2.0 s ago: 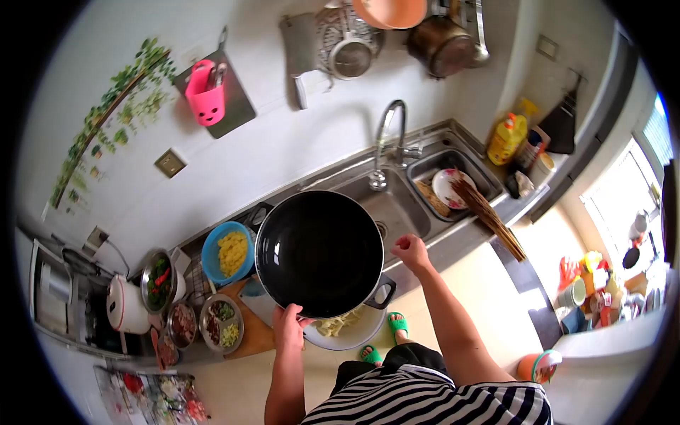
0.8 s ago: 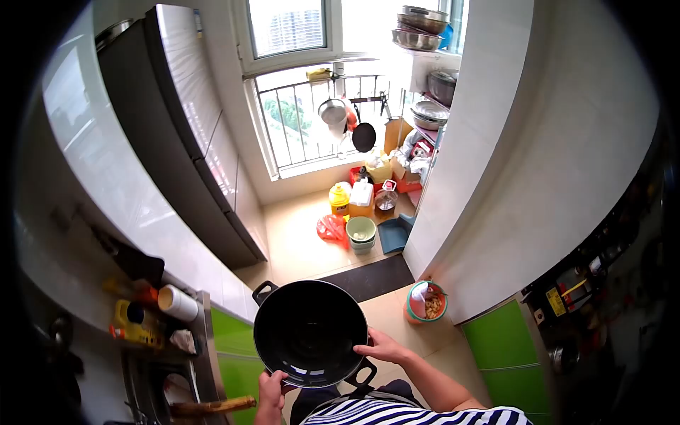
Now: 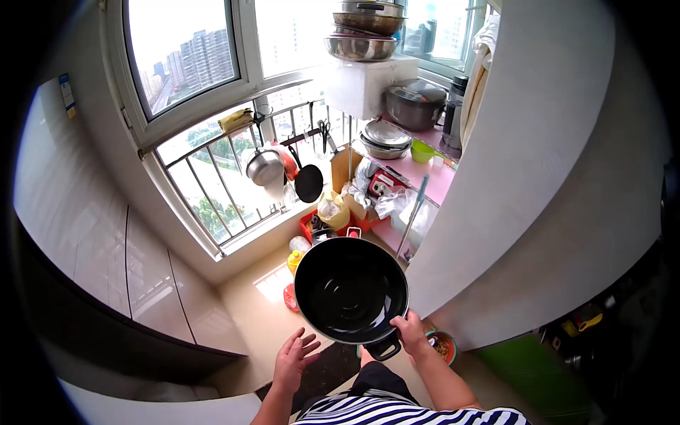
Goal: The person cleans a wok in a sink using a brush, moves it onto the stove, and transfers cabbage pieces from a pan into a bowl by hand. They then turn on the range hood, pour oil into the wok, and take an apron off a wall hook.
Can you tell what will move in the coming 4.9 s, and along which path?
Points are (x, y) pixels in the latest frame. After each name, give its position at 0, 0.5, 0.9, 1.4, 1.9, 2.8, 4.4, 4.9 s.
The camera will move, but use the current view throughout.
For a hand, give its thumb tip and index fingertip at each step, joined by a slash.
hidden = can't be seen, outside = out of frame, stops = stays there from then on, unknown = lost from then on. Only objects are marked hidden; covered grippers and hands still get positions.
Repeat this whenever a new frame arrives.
black two-handled pot: (351, 290) (377, 159) (380, 136) (383, 135) (383, 135) hidden hidden hidden
left hand: (298, 340)/(304, 330) (327, 251)/(327, 253) (322, 246)/(322, 249) (323, 242)/(323, 246) (320, 269)/(325, 268) outside unknown
right hand: (391, 320)/(391, 314) (388, 183)/(392, 180) (387, 144)/(395, 146) (382, 153)/(385, 155) (368, 254)/(365, 253) outside unknown

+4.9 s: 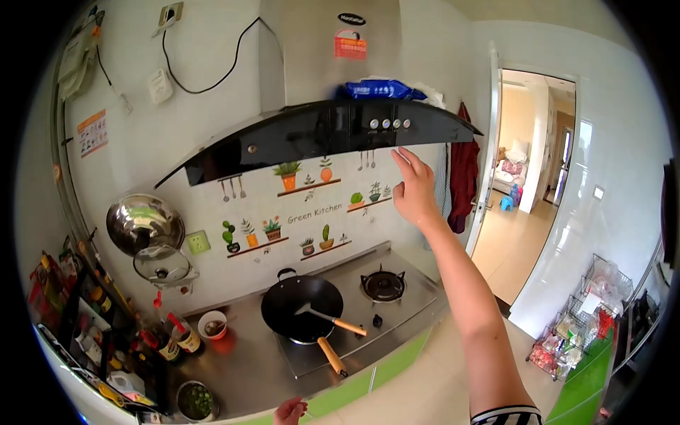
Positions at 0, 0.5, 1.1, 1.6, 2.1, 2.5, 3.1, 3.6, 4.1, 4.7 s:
metal spatula with wooden handle: (330, 319) (330, 319) (346, 320) (340, 312) (328, 313) stops
clear bottle of yellow cooking oil: hidden hidden hidden hidden hidden hidden (128, 360) (130, 363) (130, 346) (168, 382)
left hand: (301, 405)/(301, 398) outside outside outside/(293, 420) outside outside outside outside (146, 416)/(146, 412) (167, 372)/(167, 354)
right hand: (404, 183)/(397, 150) (355, 309)/(353, 298) (378, 329)/(377, 321) (366, 329)/(368, 323) (355, 324)/(354, 311) (338, 359)/(340, 356) (209, 389)/(205, 379) (142, 376)/(134, 359) (140, 361)/(136, 341) (197, 400)/(198, 378)

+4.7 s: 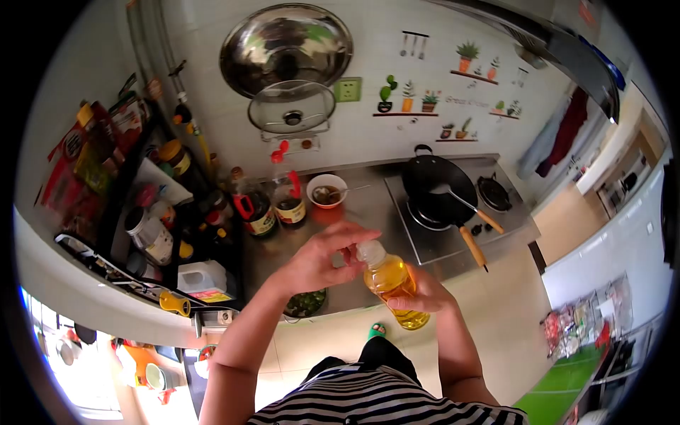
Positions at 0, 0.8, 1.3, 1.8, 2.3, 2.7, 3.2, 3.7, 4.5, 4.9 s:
clear bottle of yellow cooking oil: (394, 287) (476, 290) (496, 288) (501, 286) (503, 231) (498, 213) (509, 215) (506, 217) (501, 224) (492, 240)
left hand: (358, 267)/(378, 238) (425, 281)/(444, 257) (450, 282)/(468, 264) (459, 271)/(475, 258) (424, 280)/(425, 270) (385, 299)/(385, 292) (386, 303)/(386, 296) (380, 308)/(379, 301) (372, 311)/(372, 305) (356, 318)/(358, 313)
right hand: (391, 303)/(382, 267) (457, 311)/(445, 285) (475, 311)/(462, 291) (482, 314)/(467, 292) (496, 246)/(503, 226) (492, 226)/(492, 208) (504, 227)/(502, 209) (500, 230)/(500, 211) (497, 239)/(501, 218) (481, 247)/(497, 230)

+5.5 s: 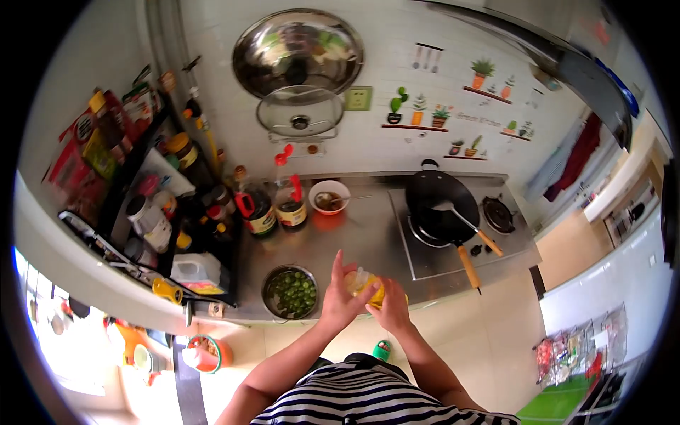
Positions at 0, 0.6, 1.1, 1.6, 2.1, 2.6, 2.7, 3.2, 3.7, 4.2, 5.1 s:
clear bottle of yellow cooking oil: (374, 290) (317, 273) (216, 237) (206, 241) hidden hidden hidden hidden hidden hidden hidden
white-framed glass door: (587, 183) (587, 183) (587, 183) (587, 183) (587, 183) (587, 183) (587, 183) (587, 183) (587, 183) (594, 164) (619, 191)
left hand: (375, 288)/(338, 254) (288, 272)/(296, 259) (226, 329)/(225, 318) (233, 350)/(232, 341) (344, 346)/(347, 338) (513, 353)/(515, 352) (529, 351)/(530, 351) (557, 294)/(557, 293) (580, 227)/(578, 222) (577, 205)/(575, 196) (567, 182)/(566, 177)
right hand: (368, 303)/(382, 276) (322, 284)/(324, 258) (212, 251)/(214, 223) (215, 256)/(211, 229) (376, 337)/(374, 335) (518, 366)/(514, 365) (531, 365)/(527, 365) (563, 317)/(560, 318) (584, 256)/(583, 255) (596, 224)/(596, 224) (604, 224)/(609, 223)

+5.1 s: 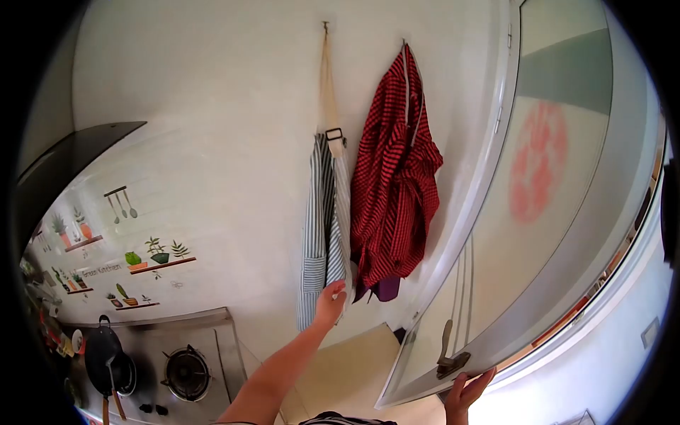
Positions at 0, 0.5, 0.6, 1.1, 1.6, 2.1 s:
white-framed glass door: (537, 239) (535, 251) (536, 249) (530, 246) (529, 239) (560, 252)
blue-and-white striped apron: (324, 228) (325, 227) (322, 227) (283, 230) (295, 246) (338, 267)
left hand: (343, 293)/(342, 281) (353, 259)/(343, 243) (334, 261)/(321, 246) (259, 271)/(251, 258) (289, 315)/(283, 306) (334, 329)/(324, 311)
right hand: (462, 376)/(490, 361) (482, 381)/(509, 370) (480, 379)/(505, 371) (424, 375)/(440, 367) (341, 303)/(354, 275) (486, 398)/(489, 403)

